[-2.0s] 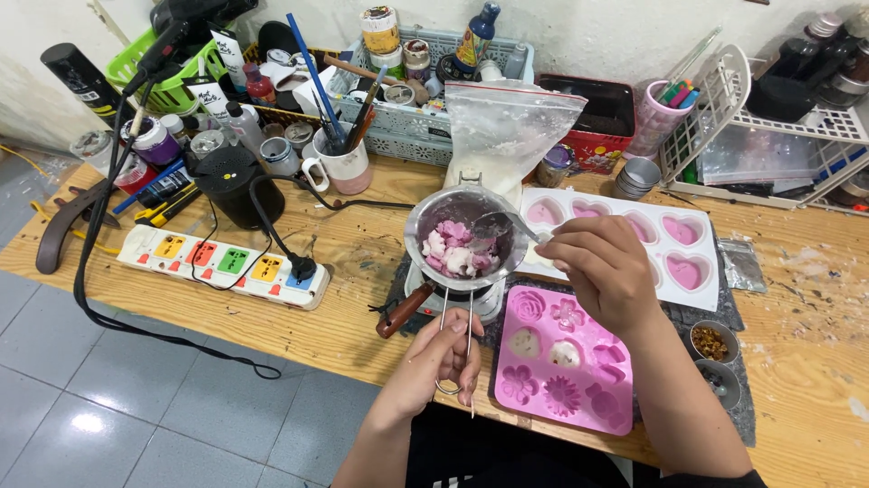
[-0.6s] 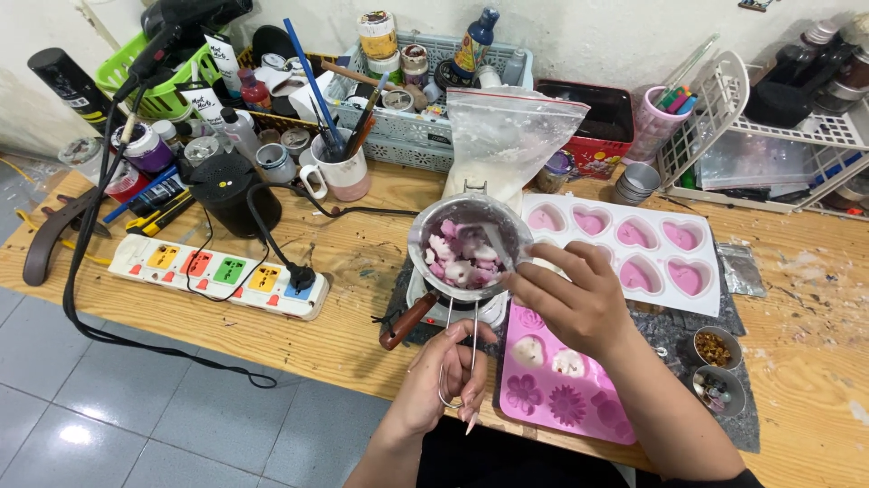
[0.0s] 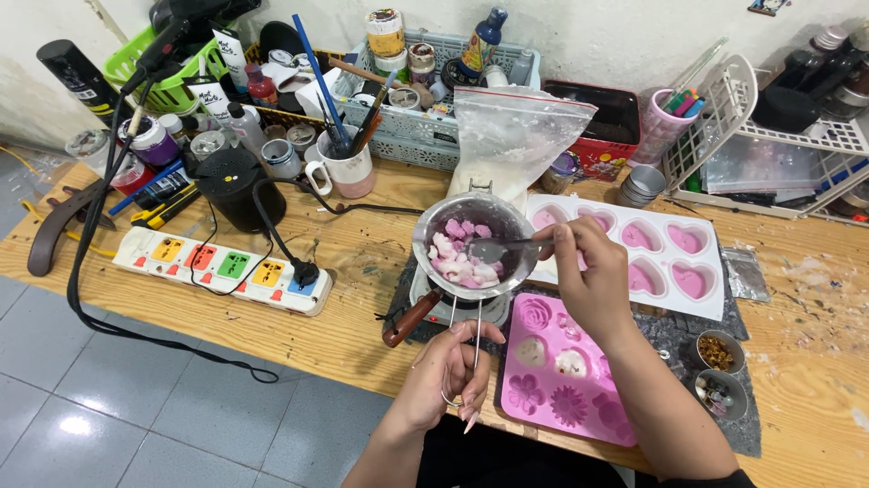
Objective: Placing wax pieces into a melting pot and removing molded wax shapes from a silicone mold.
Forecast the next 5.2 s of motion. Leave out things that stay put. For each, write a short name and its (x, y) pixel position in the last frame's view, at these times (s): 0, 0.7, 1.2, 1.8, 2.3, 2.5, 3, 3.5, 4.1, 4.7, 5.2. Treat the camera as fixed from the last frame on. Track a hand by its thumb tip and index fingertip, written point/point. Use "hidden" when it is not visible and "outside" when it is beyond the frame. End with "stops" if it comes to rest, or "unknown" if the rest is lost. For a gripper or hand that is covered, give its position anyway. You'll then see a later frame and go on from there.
metal spoon: (508, 245) (503, 256) (496, 257) (492, 253) (501, 257) (500, 240) (502, 251) (503, 240) (494, 268) (503, 242) (498, 251)
left hand: (457, 323)/(498, 342) (459, 325)/(501, 345) (458, 326)/(501, 346) (459, 324)/(499, 346) (458, 325)/(500, 347) (458, 325)/(500, 346) (457, 324)/(498, 345) (457, 326)/(493, 350) (454, 332)/(486, 357) stops
right hand: (558, 228)/(541, 236) (532, 287)/(523, 272) (517, 277)/(514, 262) (518, 295)/(516, 278) (527, 287)/(526, 275) (522, 277)/(524, 263) (529, 292)/(524, 273) (522, 294)/(523, 270) (519, 291)/(515, 278) (529, 284)/(516, 266) (524, 293)/(508, 274)

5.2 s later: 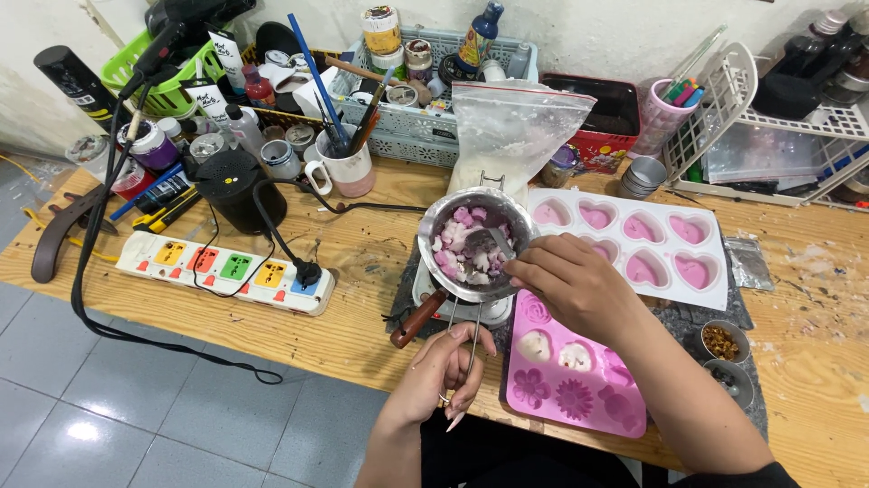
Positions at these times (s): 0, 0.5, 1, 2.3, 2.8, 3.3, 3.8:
metal spoon: (498, 244) (510, 226) (497, 239) (503, 237) (517, 240) stops
left hand: (457, 325)/(489, 351) (457, 325)/(491, 349) (456, 325)/(490, 350) (458, 325)/(497, 348) (458, 338)/(507, 335) (549, 402)/(556, 358) (592, 350)/(588, 312)
right hand: (525, 283)/(509, 265) (531, 231)/(530, 228) (515, 269)/(506, 254) (524, 265)/(516, 252) (568, 289)/(561, 235) (694, 307)/(687, 283) (648, 340)/(648, 318)

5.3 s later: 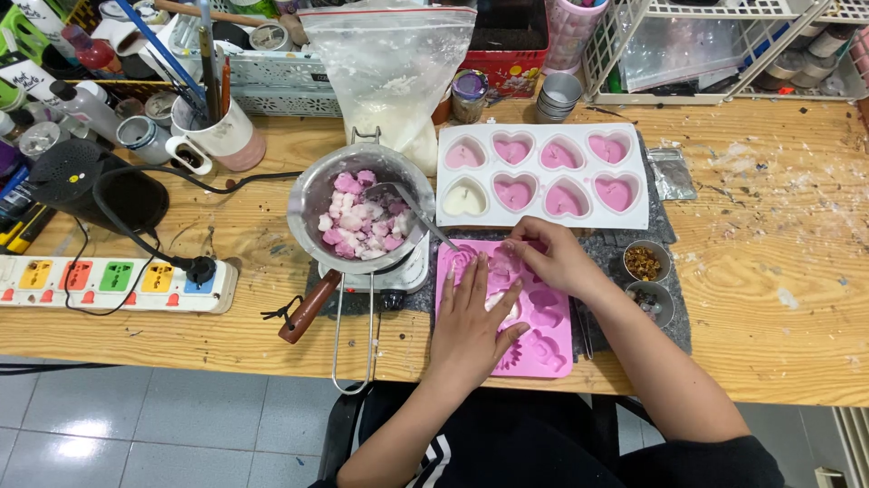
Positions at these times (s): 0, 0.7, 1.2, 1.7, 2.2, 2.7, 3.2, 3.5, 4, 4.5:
left hand: (528, 327)/(519, 279) (528, 327)/(518, 280) (526, 326)/(517, 282) (524, 325)/(516, 285) (512, 291)/(501, 262) (509, 278)/(505, 254) (526, 304)/(520, 263) (532, 297)/(525, 262) (574, 263)/(565, 211) (569, 266)/(569, 216)
right hand: (508, 246)/(512, 249) (507, 244)/(517, 248) (507, 251)/(506, 245) (513, 273)/(511, 256) (536, 267)/(528, 251) (526, 275)/(517, 255) (540, 261)/(549, 247) (540, 255)/(546, 241) (640, 185)/(652, 184) (646, 182)/(653, 190)

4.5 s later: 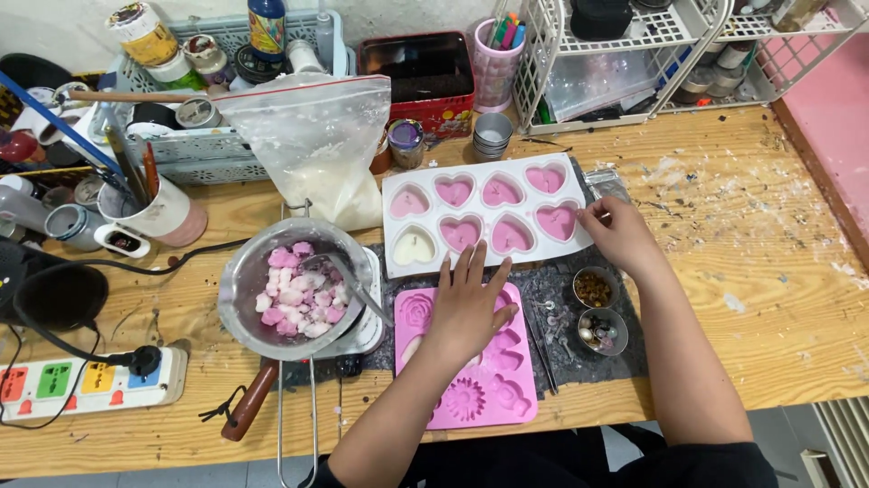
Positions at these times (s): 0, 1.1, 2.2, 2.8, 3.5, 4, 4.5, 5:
left hand: (514, 308)/(507, 258) (517, 313)/(511, 264) (533, 304)/(515, 249) (569, 239)/(553, 188) (569, 241)/(554, 188) (567, 246)/(566, 202) (563, 246)/(552, 199) (543, 208)/(534, 200)
right hand: (579, 214)/(588, 220) (582, 220)/(581, 199) (581, 205)/(578, 196) (574, 200)/(574, 197) (574, 199)/(569, 196) (575, 203)/(578, 187) (568, 234)/(569, 225) (585, 202)/(580, 210)

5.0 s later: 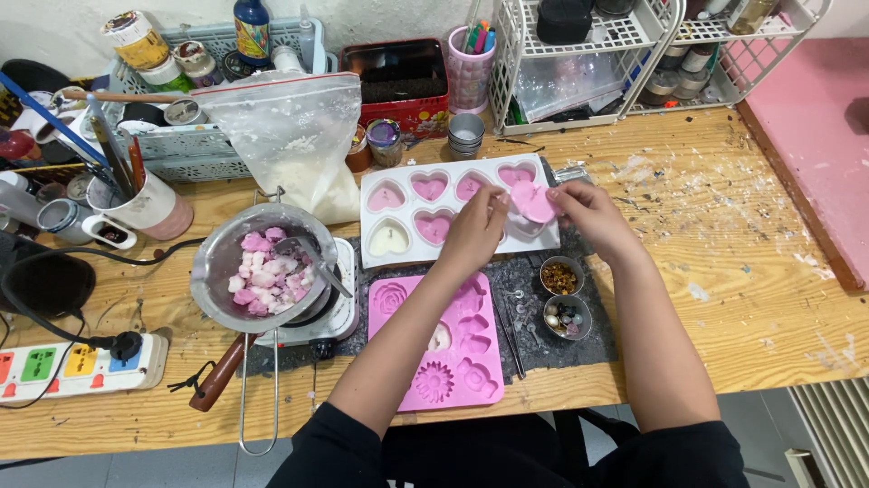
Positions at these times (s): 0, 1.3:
left hand: (509, 199)/(503, 194) (493, 260)/(476, 264)
right hand: (550, 195)/(547, 202) (564, 186)/(575, 209)

